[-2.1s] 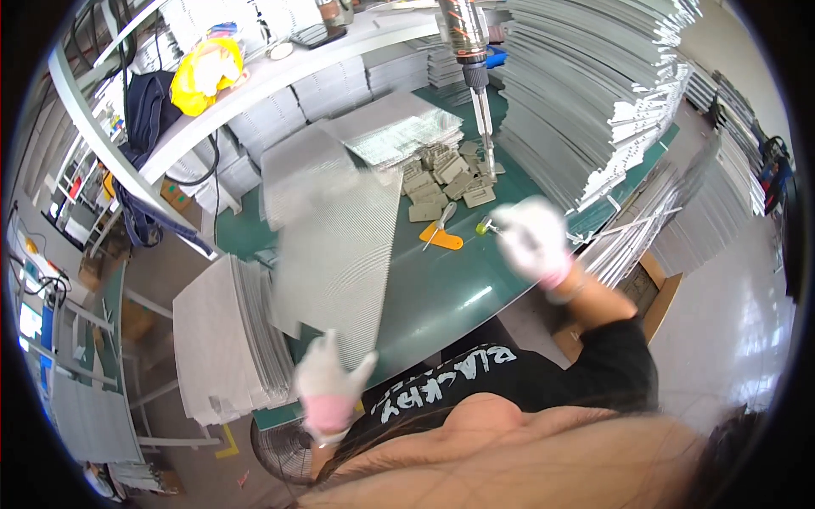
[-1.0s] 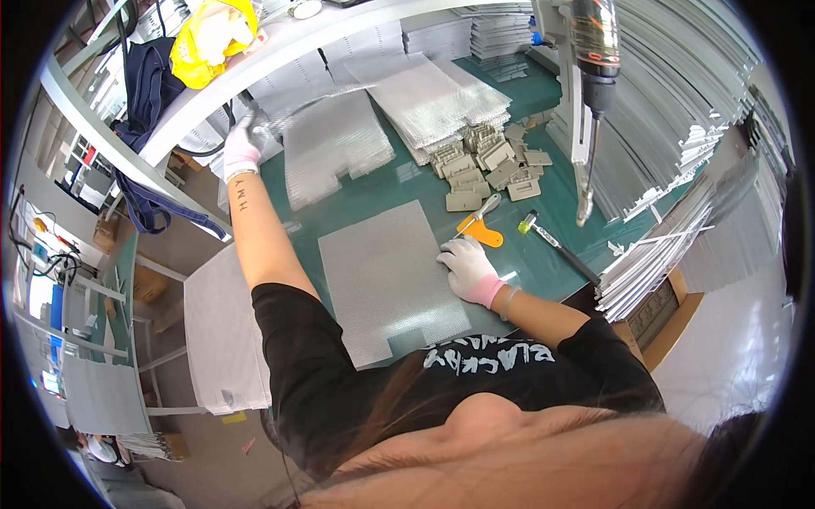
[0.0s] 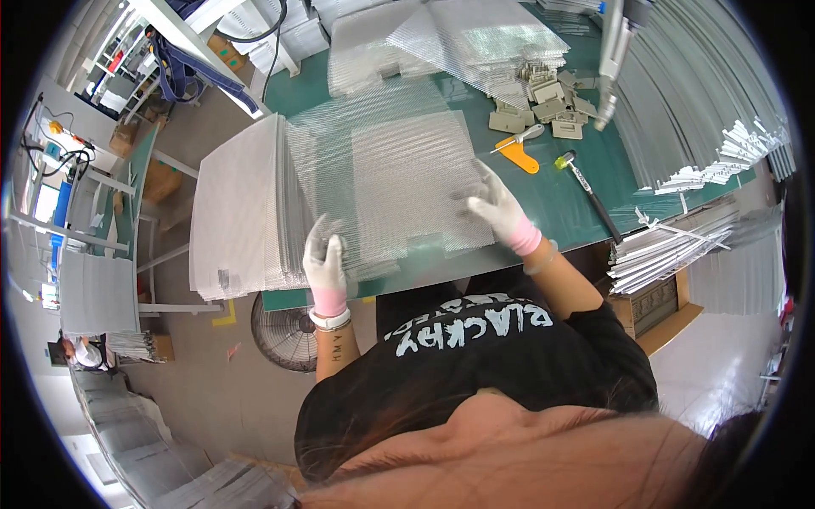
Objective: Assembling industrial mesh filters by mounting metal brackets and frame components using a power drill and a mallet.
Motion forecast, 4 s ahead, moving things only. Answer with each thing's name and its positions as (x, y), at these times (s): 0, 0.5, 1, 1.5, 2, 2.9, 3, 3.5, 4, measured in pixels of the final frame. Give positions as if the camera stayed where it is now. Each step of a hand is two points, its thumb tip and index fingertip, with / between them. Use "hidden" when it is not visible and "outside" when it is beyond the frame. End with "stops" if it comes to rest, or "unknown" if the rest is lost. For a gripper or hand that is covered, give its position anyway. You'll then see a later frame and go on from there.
see-through notched mesh sheet: (379, 176) (414, 180) (413, 180) (416, 181) (428, 182) (428, 182) (428, 182) hidden hidden
shiny silver mesh sheet: (469, 41) (469, 41) (469, 41) (469, 41) (493, 29) (453, 46) (453, 55) (418, 159) (420, 171)
left hand: (334, 236)/(325, 215) (383, 220)/(348, 195) (383, 223)/(349, 198) (382, 222)/(350, 189) (392, 207)/(368, 178) (450, 100)/(453, 83) (447, 113)/(441, 89) (397, 230)/(364, 196) (395, 223)/(371, 194)
right hand: (469, 198)/(474, 162) (473, 211)/(492, 167) (468, 212)/(481, 174) (474, 204)/(482, 178) (540, 59)/(541, 42) (489, 122)/(476, 90) (475, 149)/(467, 113) (494, 214)/(501, 169) (479, 214)/(490, 180)

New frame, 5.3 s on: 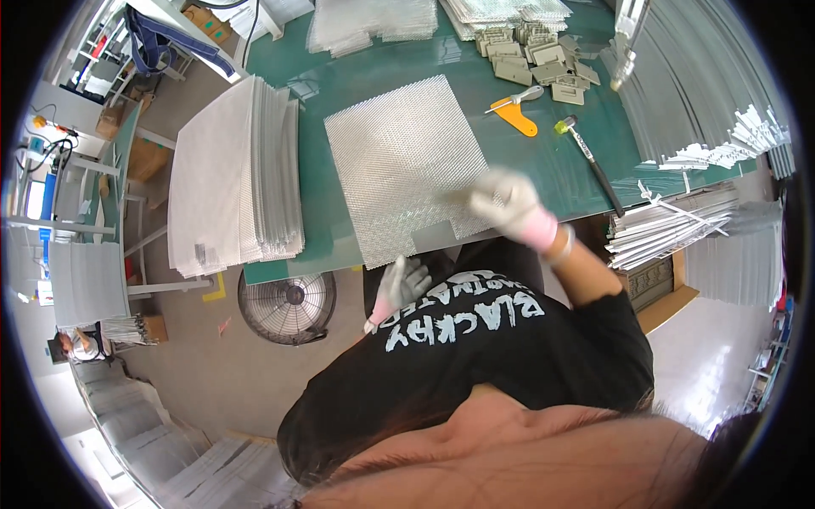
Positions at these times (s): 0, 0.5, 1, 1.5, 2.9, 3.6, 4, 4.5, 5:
shiny silver mesh sheet: (407, 168) (412, 179) (415, 185) (415, 184) (444, 199) (444, 201) (430, 152) stops
gray-beige latch bracket: (456, 197) (440, 257) (442, 259) (441, 267) (492, 255) (489, 257) (454, 210) stops
left hand: (399, 255)/(406, 256) (409, 264)/(422, 255) (432, 262)/(443, 267) (431, 263)/(438, 276) (482, 244)/(487, 209) (479, 248)/(484, 213) (447, 205)/(457, 177) (426, 300)/(430, 286) (444, 249)/(458, 245)
right hand: (473, 203)/(470, 191) (453, 257)/(441, 257) (448, 259)/(449, 268) (467, 239)/(464, 261) (493, 250)/(483, 256) (493, 236)/(483, 239) (521, 213)/(517, 206) (571, 188)/(568, 180) (591, 255)/(586, 249)

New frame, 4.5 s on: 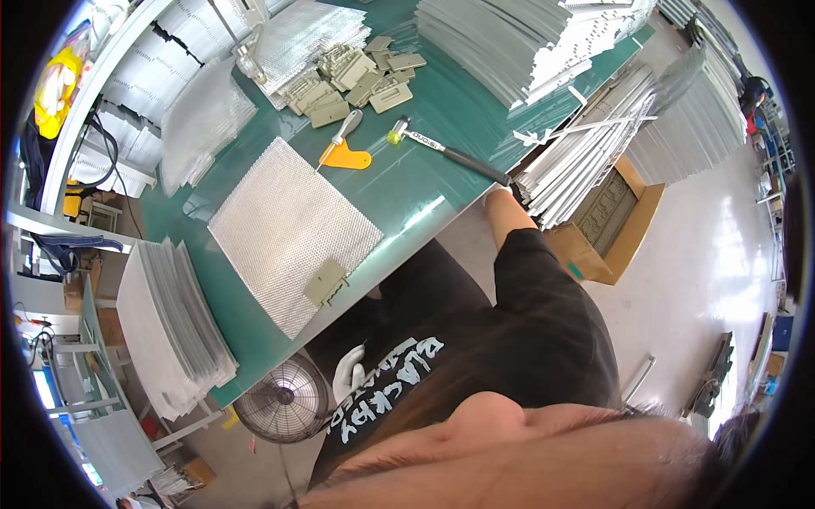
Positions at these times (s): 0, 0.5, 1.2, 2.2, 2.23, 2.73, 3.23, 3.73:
shiny silver mesh sheet: (293, 233) (293, 233) (293, 233) (278, 261) (280, 267) (244, 232) (245, 233) (261, 242)
gray-beige latch bracket: (326, 281) (326, 281) (326, 281) (301, 318) (302, 324) (270, 277) (272, 274) (289, 281)
long aluminum frame strip: hidden (440, 287) (464, 315) (400, 283) (401, 287) (393, 290) (403, 291) (417, 275)
left hand: (366, 362)/(365, 348) (358, 310)/(370, 299) (305, 345)/(326, 341) (352, 300)/(369, 293) (364, 304)/(388, 299) (309, 229)/(317, 218) (327, 223)/(330, 210) (336, 254)/(352, 238)
right hand: (474, 171)/(468, 165) (511, 231)/(503, 228) (453, 107)/(433, 127) (351, 244)/(351, 231) (351, 252)/(351, 238) (364, 268)/(350, 242) (372, 275)/(358, 246) (315, 221)/(321, 216)

